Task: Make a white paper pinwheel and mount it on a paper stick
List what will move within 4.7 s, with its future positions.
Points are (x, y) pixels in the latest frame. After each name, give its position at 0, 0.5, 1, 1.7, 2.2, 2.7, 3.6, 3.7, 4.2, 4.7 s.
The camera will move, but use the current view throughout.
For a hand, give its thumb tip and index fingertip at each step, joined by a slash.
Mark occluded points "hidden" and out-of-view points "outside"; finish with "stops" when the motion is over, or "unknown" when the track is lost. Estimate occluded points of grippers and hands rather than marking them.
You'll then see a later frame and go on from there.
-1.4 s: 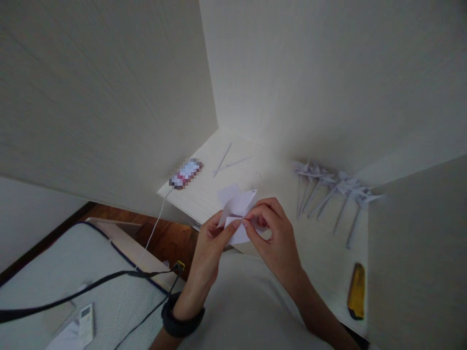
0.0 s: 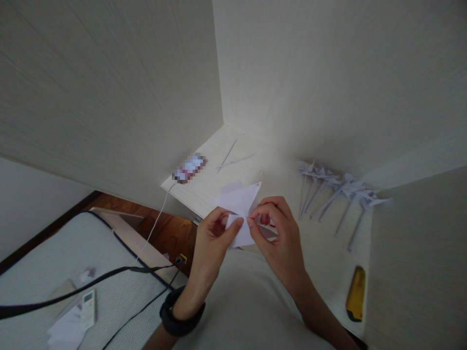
white paper pinwheel: (242, 215) (242, 216) (247, 219) (246, 222) (245, 225) (246, 227) (249, 220) (249, 220) (250, 225) (251, 227)
left hand: (244, 218)/(240, 218) (243, 218)/(237, 216) (247, 221)/(242, 223) (248, 222)/(245, 223) (248, 222)/(246, 217) (247, 223)/(246, 217) (246, 224)/(244, 225) (245, 222)/(244, 224) (242, 225)/(253, 217) (244, 223)/(251, 216)
right hand: (253, 218)/(252, 221) (265, 211)/(261, 212) (268, 206)/(265, 200) (260, 215)/(253, 219) (257, 217)/(249, 222) (260, 217)/(247, 220) (259, 215)/(256, 221) (270, 209)/(261, 219) (266, 214)/(266, 226) (258, 234)/(265, 234)

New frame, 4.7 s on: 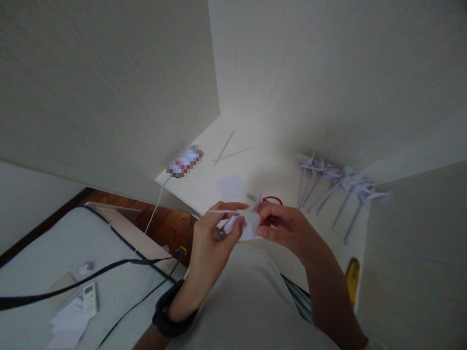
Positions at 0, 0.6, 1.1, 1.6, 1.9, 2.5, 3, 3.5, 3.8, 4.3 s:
left hand: (240, 220)/(248, 212) (244, 220)/(243, 221) (246, 221)/(242, 223) (247, 221)/(242, 223) (249, 221)/(242, 222) (246, 220)/(239, 208) (247, 220)/(241, 208) (239, 221)/(235, 207) stops
right hand: (254, 231)/(263, 231) (253, 215)/(262, 220) (254, 216)/(263, 221) (255, 216)/(263, 221) (255, 215)/(262, 221) (267, 207)/(264, 211) (277, 234)/(274, 227) (255, 229)/(259, 233) (249, 221)/(249, 224) (251, 217)/(253, 221)

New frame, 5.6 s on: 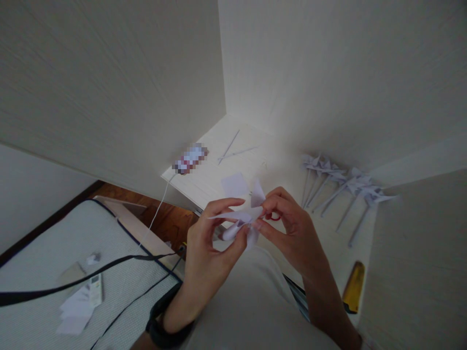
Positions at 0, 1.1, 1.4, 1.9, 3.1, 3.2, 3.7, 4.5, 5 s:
left hand: (245, 226)/(243, 205) (246, 216)/(236, 203) (246, 215)/(236, 203) (242, 214)/(232, 203) (246, 218)/(241, 218) (246, 218)/(242, 215) (250, 223)/(242, 208) stops
right hand: (254, 219)/(265, 225) (254, 244)/(254, 238) (245, 239)/(244, 236) (256, 240)/(253, 244) (257, 216)/(256, 221) (257, 216)/(256, 223) (256, 218)/(260, 225) (261, 222)/(266, 220) (256, 225)/(269, 196)

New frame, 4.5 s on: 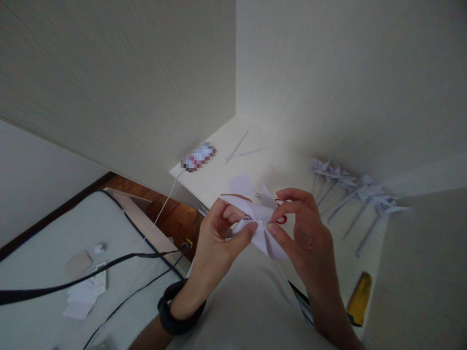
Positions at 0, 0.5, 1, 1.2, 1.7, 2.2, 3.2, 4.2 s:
white paper pinwheel: (260, 220) (260, 220) (256, 217) (247, 207) (244, 193) (241, 190) (240, 209) (240, 216)
small pin: hidden hidden hidden hidden hidden (277, 166) (256, 221) hidden
left hand: (260, 221)/(250, 207) (257, 221)/(249, 207) (251, 216)/(243, 204) (245, 206)/(237, 203) (240, 194)/(231, 194) (238, 190)/(229, 187) (227, 213)/(228, 202) (224, 220)/(232, 214)
right hand: (268, 220)/(274, 218) (263, 223)/(278, 195) (259, 221)/(273, 196) (274, 202)/(275, 189) (270, 159)/(273, 156) (277, 158)/(278, 158) (256, 221)/(258, 224) (247, 225)/(247, 227)

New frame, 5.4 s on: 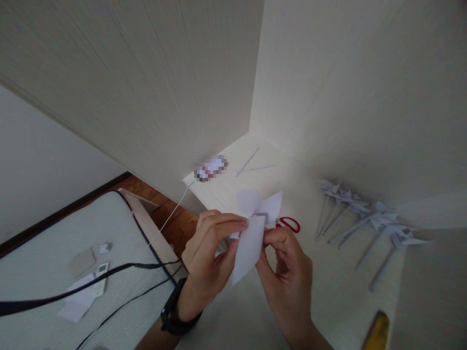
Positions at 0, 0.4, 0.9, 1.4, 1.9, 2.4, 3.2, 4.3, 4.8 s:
white paper pinwheel: (255, 230) (254, 232) (257, 239) (263, 249) (253, 226) (257, 229) (255, 231) (261, 234) (263, 240)
left hand: (241, 234)/(247, 230) (241, 232)/(247, 229) (241, 237)/(250, 235) (249, 253)/(260, 245) (244, 228)/(237, 214) (254, 229)/(241, 210) (258, 231)/(246, 212) (246, 227)/(249, 216) (258, 238)/(246, 210)
right hand: (257, 247)/(258, 250) (256, 246)/(257, 251) (257, 246)/(260, 251) (260, 248)/(263, 254) (257, 241)/(272, 216) (251, 236)/(256, 223) (277, 219)/(257, 219) (259, 230)/(259, 231) (259, 233)/(264, 238)

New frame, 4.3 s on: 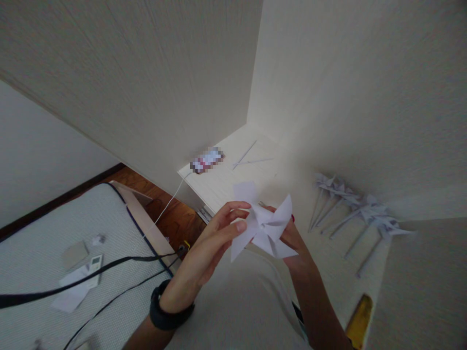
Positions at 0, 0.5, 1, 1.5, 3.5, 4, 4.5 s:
white paper pinwheel: (261, 227) (263, 232) (261, 233) (259, 230) (276, 219) (270, 228) (268, 230)
small pin: (261, 226) hidden hidden hidden (276, 218) (269, 228) (268, 230)
left hand: (248, 219)/(250, 208) (259, 230)/(246, 202) (262, 232)/(246, 199) (262, 231)/(246, 201) (260, 212)/(263, 212) (265, 227)/(259, 222) (267, 229)/(262, 222)
right hand: (259, 222)/(259, 223) (259, 225)/(264, 230) (258, 226)/(265, 229) (258, 225)/(264, 228) (279, 217)/(270, 215) (278, 227)/(269, 223) (278, 232)/(269, 224)

